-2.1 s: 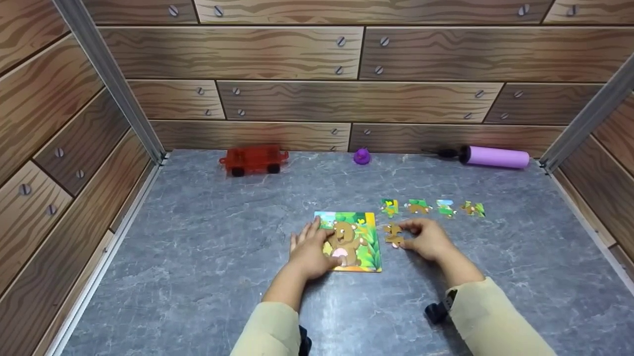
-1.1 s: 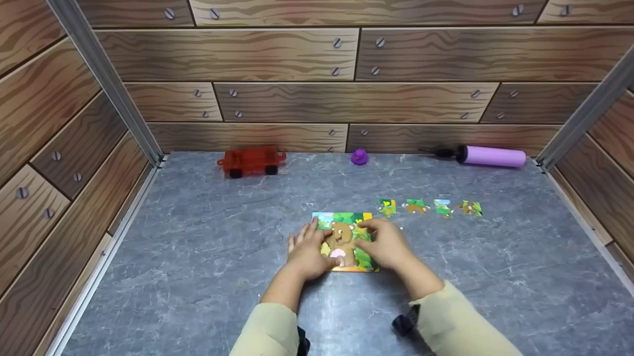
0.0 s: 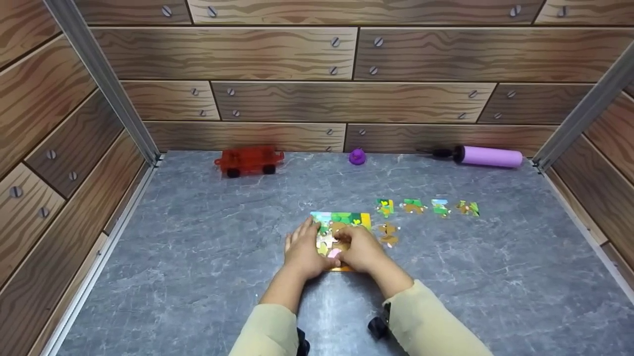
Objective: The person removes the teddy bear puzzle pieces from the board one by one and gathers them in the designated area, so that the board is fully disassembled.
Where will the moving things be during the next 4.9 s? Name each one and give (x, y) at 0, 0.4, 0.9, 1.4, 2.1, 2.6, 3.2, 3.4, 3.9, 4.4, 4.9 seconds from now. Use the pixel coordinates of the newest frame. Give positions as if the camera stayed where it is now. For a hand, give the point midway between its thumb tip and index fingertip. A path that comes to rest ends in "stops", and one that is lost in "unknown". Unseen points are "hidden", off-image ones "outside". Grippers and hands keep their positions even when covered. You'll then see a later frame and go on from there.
brown and green bear-paw puzzle piece: (327, 238) (326, 238) (327, 238) (327, 235) (358, 228) (399, 228) (418, 233) stops
right hand: (344, 248) (345, 248) (345, 243) (346, 238) (374, 231) (418, 231) (436, 236) (436, 238) (435, 238) (436, 237) (411, 238)

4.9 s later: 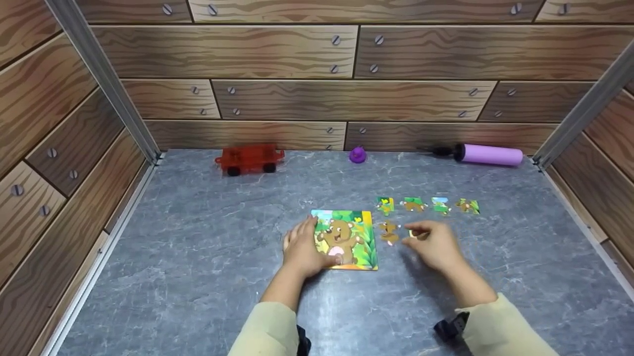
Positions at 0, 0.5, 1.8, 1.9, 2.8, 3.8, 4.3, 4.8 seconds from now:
green leafy corner puzzle piece: (364, 256) (364, 256) (363, 256) (363, 256) (363, 254) (366, 246) (394, 232) (428, 222)
right hand: (412, 236) (376, 253) (372, 260) (372, 260) (377, 259) (380, 249) (406, 235) (438, 226)

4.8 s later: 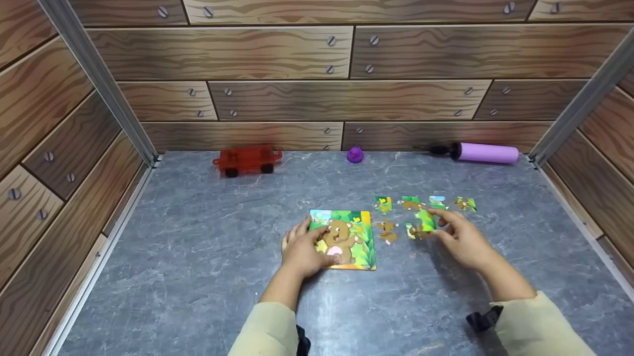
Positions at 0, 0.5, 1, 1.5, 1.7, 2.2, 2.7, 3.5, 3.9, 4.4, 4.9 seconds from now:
green leafy corner puzzle piece: (425, 221) (444, 223) (448, 229) stops
right hand: (435, 224) (455, 225) (459, 231) (459, 234) (459, 235) (459, 234) (440, 225) (357, 254) stops

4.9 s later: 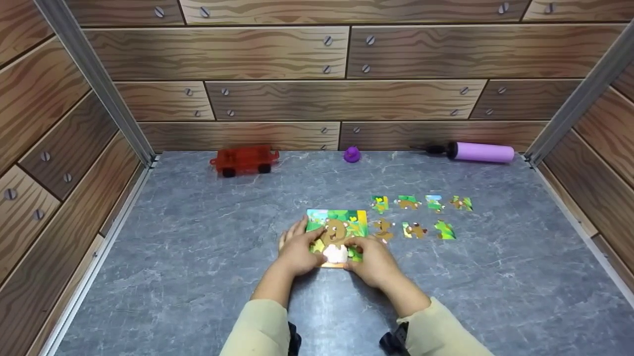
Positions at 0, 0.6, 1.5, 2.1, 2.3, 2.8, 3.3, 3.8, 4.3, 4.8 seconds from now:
pink and brown bear-belly puzzle piece: (338, 253) (337, 251) (367, 236) (421, 220) (441, 214) (465, 214) (474, 223) (472, 228) stops
right hand: (351, 255) (351, 256) (384, 238) (435, 222) (455, 219) (478, 218) (484, 224) (483, 230) (483, 230) (476, 224)

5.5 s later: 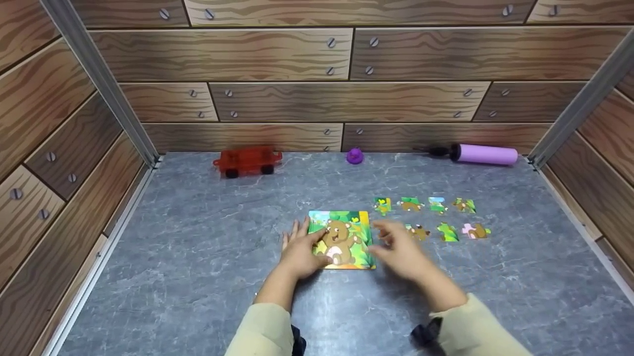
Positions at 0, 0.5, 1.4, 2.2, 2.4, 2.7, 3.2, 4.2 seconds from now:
yellow and green bear-foot puzzle piece: (321, 250) (321, 250) (321, 254) (322, 253) (322, 252) (320, 253) (320, 253) (342, 249)
right hand: (377, 238) (340, 257) (338, 258) (338, 259) (338, 259) (338, 259) (337, 260) (359, 252)

